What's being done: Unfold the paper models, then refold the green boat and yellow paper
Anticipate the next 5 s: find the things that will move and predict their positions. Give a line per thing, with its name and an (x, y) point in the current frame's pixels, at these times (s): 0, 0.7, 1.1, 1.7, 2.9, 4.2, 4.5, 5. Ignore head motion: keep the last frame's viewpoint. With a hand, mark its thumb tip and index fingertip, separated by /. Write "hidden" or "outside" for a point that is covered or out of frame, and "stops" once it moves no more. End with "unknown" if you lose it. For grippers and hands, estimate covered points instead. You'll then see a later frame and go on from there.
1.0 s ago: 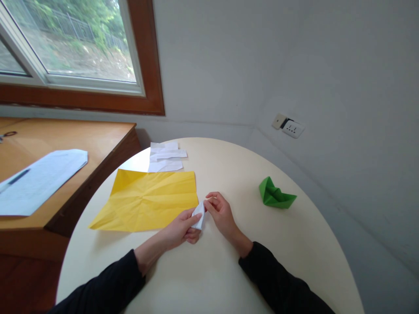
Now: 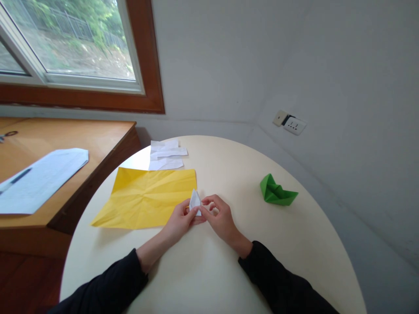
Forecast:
small white folded paper model: (195, 203) (194, 203) (197, 203) (195, 202) (198, 202) (205, 220) (207, 226) (210, 223)
left hand: (204, 207)/(204, 205) (194, 208)/(200, 198) (196, 202)/(200, 201) (199, 205)/(204, 204) (200, 209)/(204, 210) (209, 233)/(193, 217) (210, 240)/(199, 219) (206, 239)/(206, 229)
right hand: (201, 206)/(202, 203) (201, 209)/(200, 207) (201, 210)/(198, 211) (201, 208)/(200, 205) (199, 209)/(198, 206) (208, 229)/(211, 218) (211, 235)/(214, 224) (214, 236)/(213, 232)

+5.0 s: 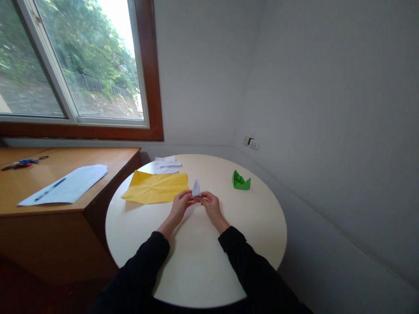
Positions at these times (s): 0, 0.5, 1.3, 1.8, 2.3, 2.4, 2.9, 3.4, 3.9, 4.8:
small white folded paper model: (196, 189) (194, 198) (195, 199) (196, 197) (197, 193) (197, 193) (196, 195) stops

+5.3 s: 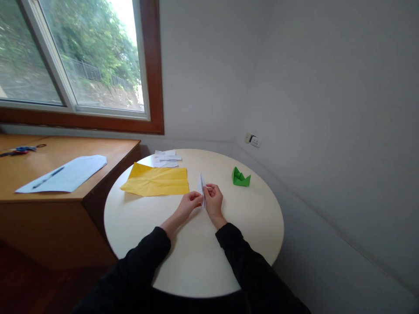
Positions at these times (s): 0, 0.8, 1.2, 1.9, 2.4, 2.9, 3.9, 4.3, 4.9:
left hand: (205, 197)/(202, 200) (204, 197)/(199, 197) (199, 193)/(192, 191) (194, 189)/(190, 193) (194, 189)/(190, 193) (195, 190)/(191, 189) (195, 190)/(189, 192) (196, 191)/(191, 190) (199, 193)/(197, 194)
right hand: (204, 187)/(206, 187) (206, 187)/(207, 186) (201, 189)/(201, 188) stops

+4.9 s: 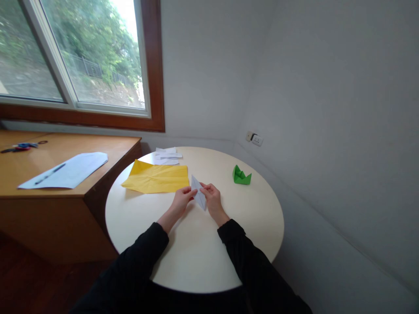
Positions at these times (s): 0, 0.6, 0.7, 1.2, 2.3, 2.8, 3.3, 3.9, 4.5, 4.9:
small white folded paper model: (198, 193) (198, 194) (196, 194) (197, 193) (196, 193) (194, 192) (192, 188) (195, 188) stops
left hand: (199, 190)/(198, 191) (199, 191)/(199, 192) (198, 190)/(197, 191) (197, 188)/(194, 189) (195, 188)/(194, 181) (193, 187)/(192, 181) (189, 185)/(188, 181) (193, 187)/(190, 188) (195, 190)/(194, 191) (197, 190)/(198, 191)
right hand: (200, 189)/(205, 192) (200, 189)/(204, 190) (199, 188)/(203, 189) (199, 188)/(202, 186) (199, 188)/(199, 183) (196, 190)/(196, 185) (195, 191)/(198, 190) stops

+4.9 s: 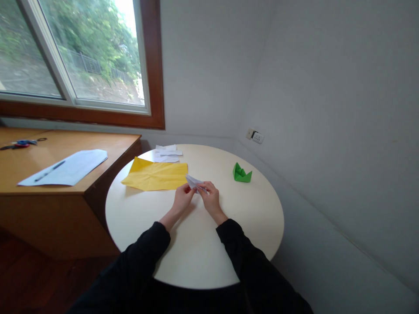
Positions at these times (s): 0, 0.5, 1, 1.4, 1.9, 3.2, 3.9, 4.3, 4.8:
left hand: (198, 187)/(198, 188) (194, 185)/(196, 185) (194, 182)/(193, 182) (193, 183)/(192, 182) (197, 185)/(196, 183) (193, 184)/(188, 176) (191, 185)/(194, 185) stops
right hand: (198, 187)/(196, 186) (198, 189)/(193, 184) (196, 193)/(189, 194) (200, 191)/(198, 187) (197, 188)/(195, 186) (201, 185)/(203, 184) (205, 187)/(201, 184) stops

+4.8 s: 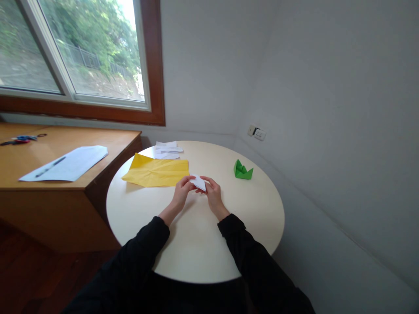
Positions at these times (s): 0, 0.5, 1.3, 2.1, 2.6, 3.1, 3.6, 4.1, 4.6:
left hand: (193, 183)/(195, 179) (196, 181)/(197, 178) (196, 179)/(196, 179) (192, 180)/(184, 171) (192, 180)/(190, 181) (196, 184)/(192, 187) (197, 182)/(194, 187) stops

